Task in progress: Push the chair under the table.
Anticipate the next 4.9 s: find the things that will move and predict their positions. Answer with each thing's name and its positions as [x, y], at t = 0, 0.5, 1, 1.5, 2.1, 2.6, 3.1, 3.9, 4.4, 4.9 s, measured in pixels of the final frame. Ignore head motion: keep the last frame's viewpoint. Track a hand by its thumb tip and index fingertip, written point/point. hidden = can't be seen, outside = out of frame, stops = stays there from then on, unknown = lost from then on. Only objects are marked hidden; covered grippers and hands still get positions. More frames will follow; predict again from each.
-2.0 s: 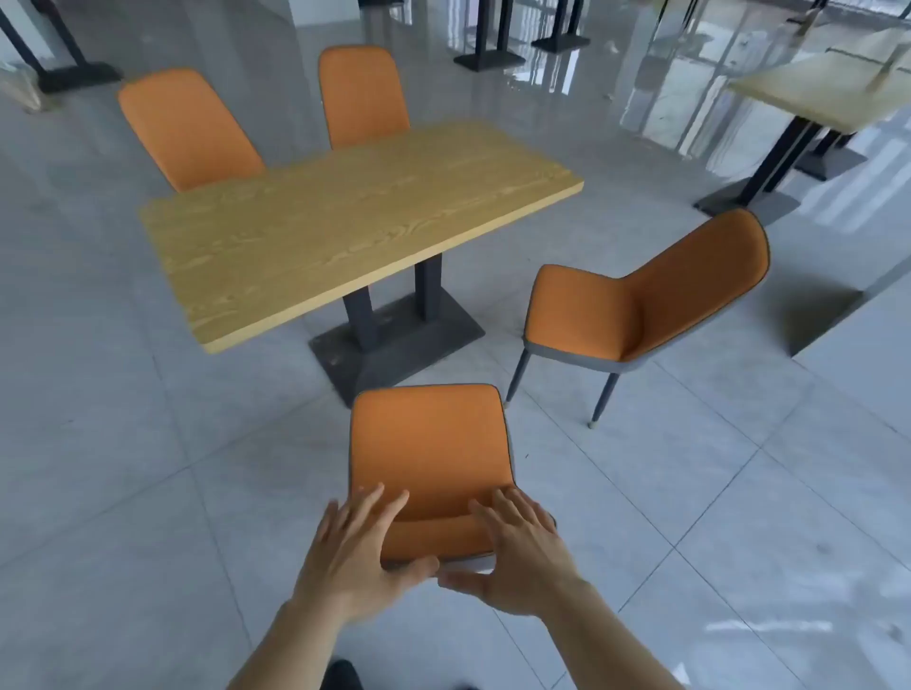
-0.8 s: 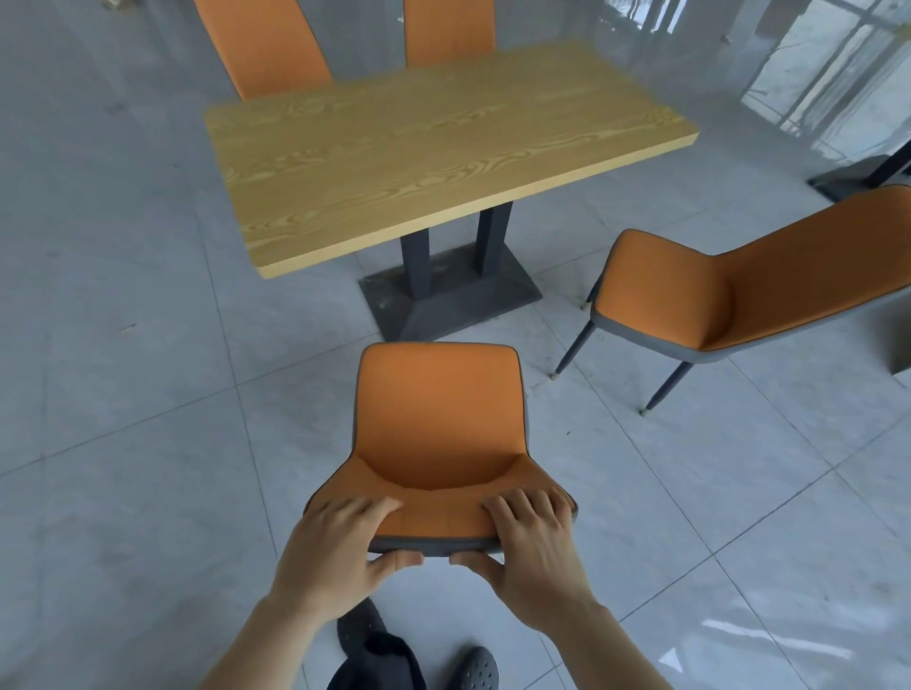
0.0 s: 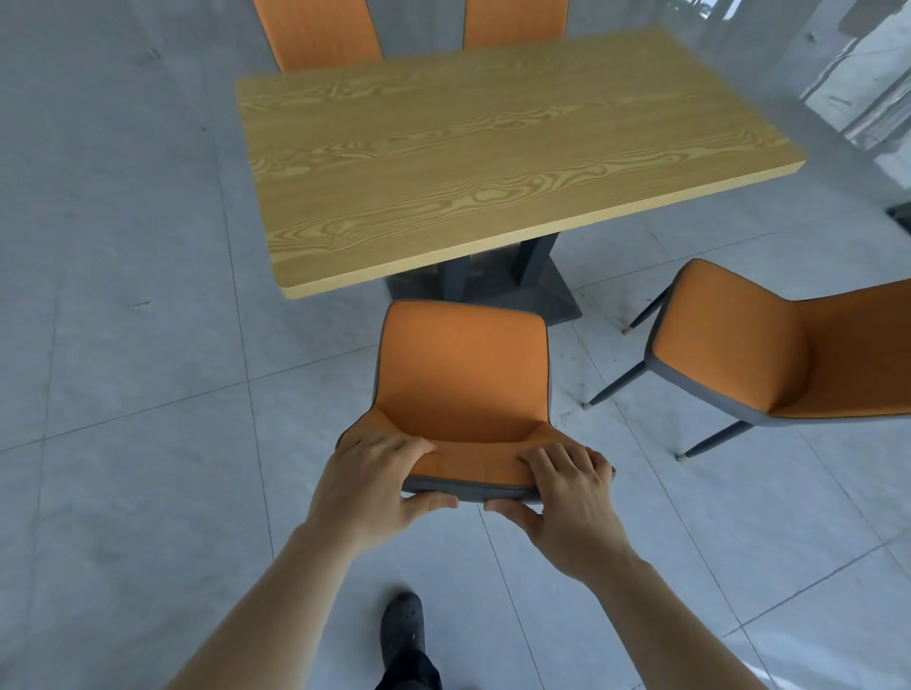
orange chair with grey back: [464, 398] [467, 352] [461, 343] [461, 341] [639, 329] stops
left hand: [457, 495]/[432, 450] [470, 412]/[444, 381] [466, 393]/[442, 363] [476, 401]/[449, 351] outside outside outside outside outside outside
right hand: [488, 493]/[523, 471] [495, 412]/[525, 397] [489, 393]/[520, 379] [495, 409]/[528, 358] outside outside outside outside outside outside

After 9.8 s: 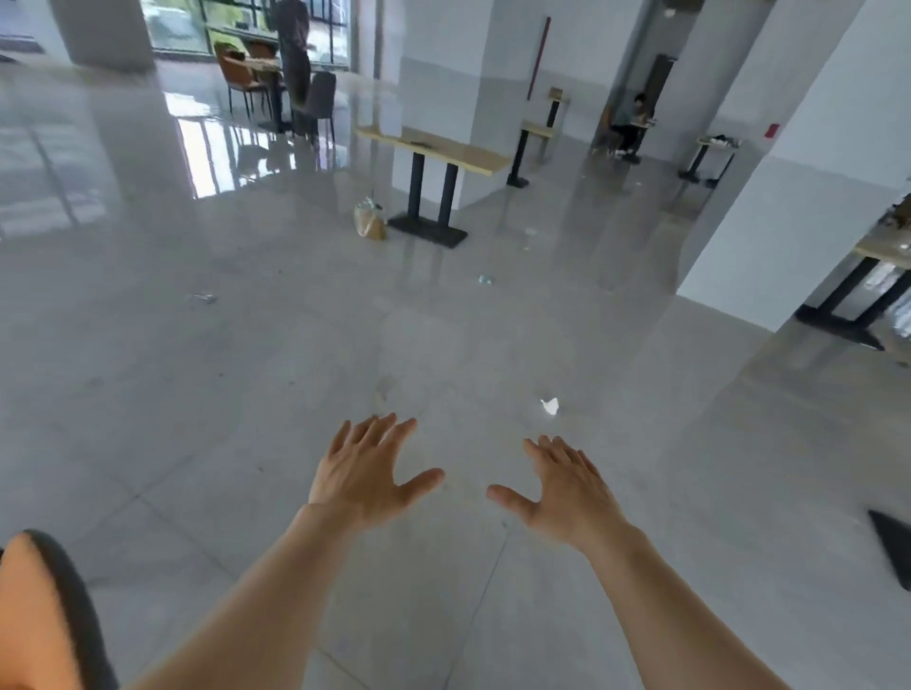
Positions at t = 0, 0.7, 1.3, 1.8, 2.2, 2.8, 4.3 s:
orange chair with dark back: [50, 619] [50, 619] [50, 619] outside outside outside outside
left hand: [441, 466]/[412, 411] [204, 323]/[143, 318] outside [61, 604]/[35, 682] outside outside outside
right hand: [490, 486]/[530, 432] [249, 309]/[251, 287] outside [67, 587]/outside outside outside outside

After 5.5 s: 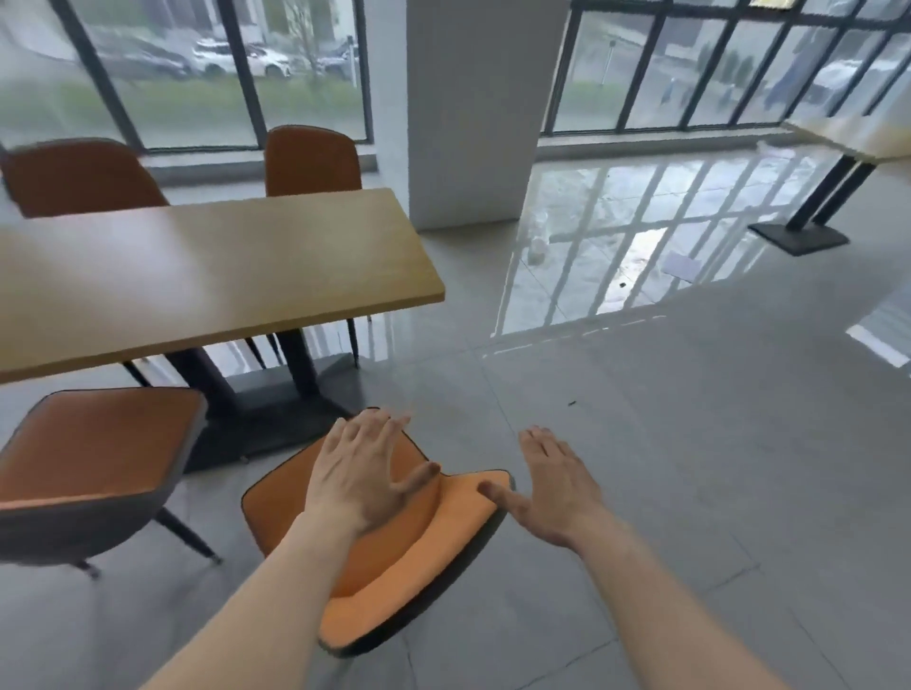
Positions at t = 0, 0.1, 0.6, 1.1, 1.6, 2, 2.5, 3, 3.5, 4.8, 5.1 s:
orange chair with smudged seat: [391, 534] [391, 534] [391, 534] [365, 520] [349, 460] [330, 421] [329, 419] [330, 426] [348, 434] [357, 425] [357, 425]
left hand: [436, 460]/[407, 406] [410, 467]/[374, 417] [432, 575]/[374, 536] [437, 580]/[398, 559] [365, 491]/[345, 474] [316, 429]/[305, 417] [321, 430]/[310, 419] [307, 439]/[295, 424] [316, 445]/[309, 433] outside outside
right hand: [480, 477]/[525, 421] [456, 482]/[493, 417] [455, 568]/[457, 485] [453, 566]/[449, 503] [383, 485]/[410, 452] [333, 427]/[369, 406] [336, 424]/[376, 406] [326, 440]/[371, 421] [333, 444]/[380, 426] [68, 449]/[149, 400] outside

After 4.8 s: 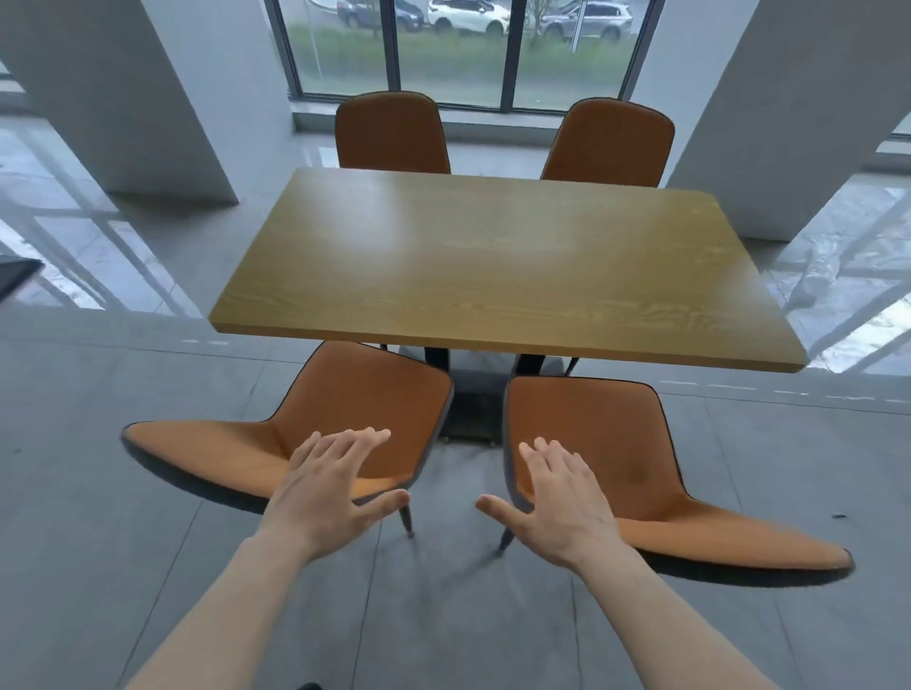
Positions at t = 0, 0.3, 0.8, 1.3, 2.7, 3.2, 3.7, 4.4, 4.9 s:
orange chair with dark back: [335, 423] [335, 423] [335, 435] [346, 448] [356, 457] [355, 455] [349, 417] stops
left hand: [407, 489]/[388, 426] [191, 481]/[207, 418] [179, 482]/[207, 439] [225, 520]/[233, 481] [259, 546]/[262, 506] [258, 548]/[260, 499] [165, 501]/[169, 447] outside outside
right hand: [477, 493]/[522, 435] [216, 496]/[294, 432] [205, 486]/[261, 458] [254, 519]/[301, 484] [293, 543]/[333, 499] [288, 547]/[331, 499] [211, 506]/[277, 446] outside outside/[11, 103]

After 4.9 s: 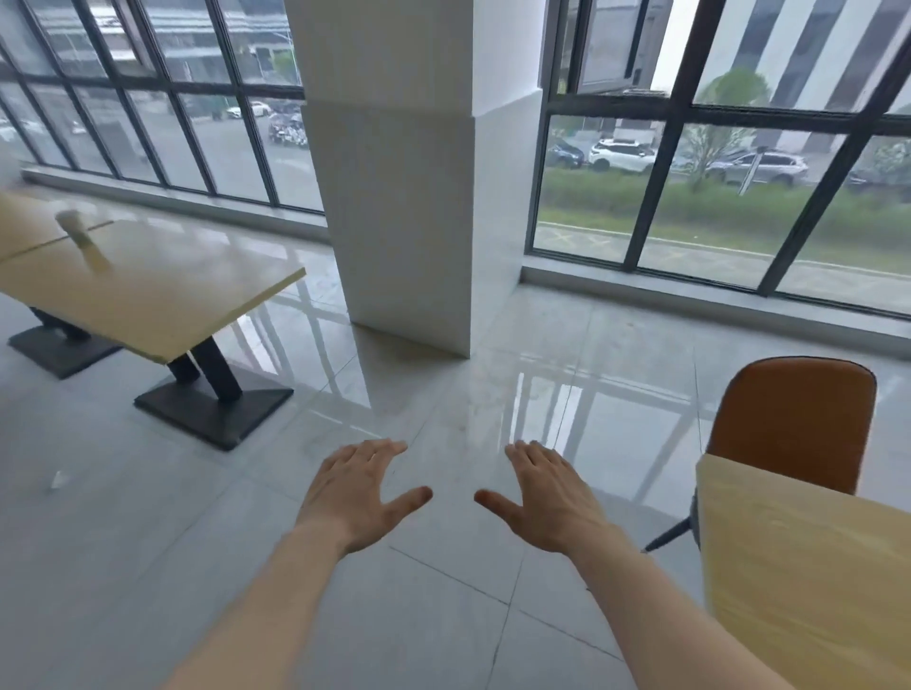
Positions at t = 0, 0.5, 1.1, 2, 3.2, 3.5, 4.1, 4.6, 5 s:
orange chair with grey back: [790, 424] [790, 424] [790, 424] [790, 424] [837, 440] [840, 419] stops
left hand: [428, 488]/[404, 439] [492, 299]/[480, 282] [608, 227]/[607, 218] [892, 234]/outside [820, 357]/[835, 391] [842, 338]/[845, 379] [853, 335]/[855, 375] [849, 340]/[853, 377] [844, 343]/[850, 378]
right hand: [478, 489]/[510, 437] [524, 311]/[550, 291] [633, 238]/[661, 235] [910, 264]/outside [810, 352]/[785, 390] [828, 336]/[791, 367] stops

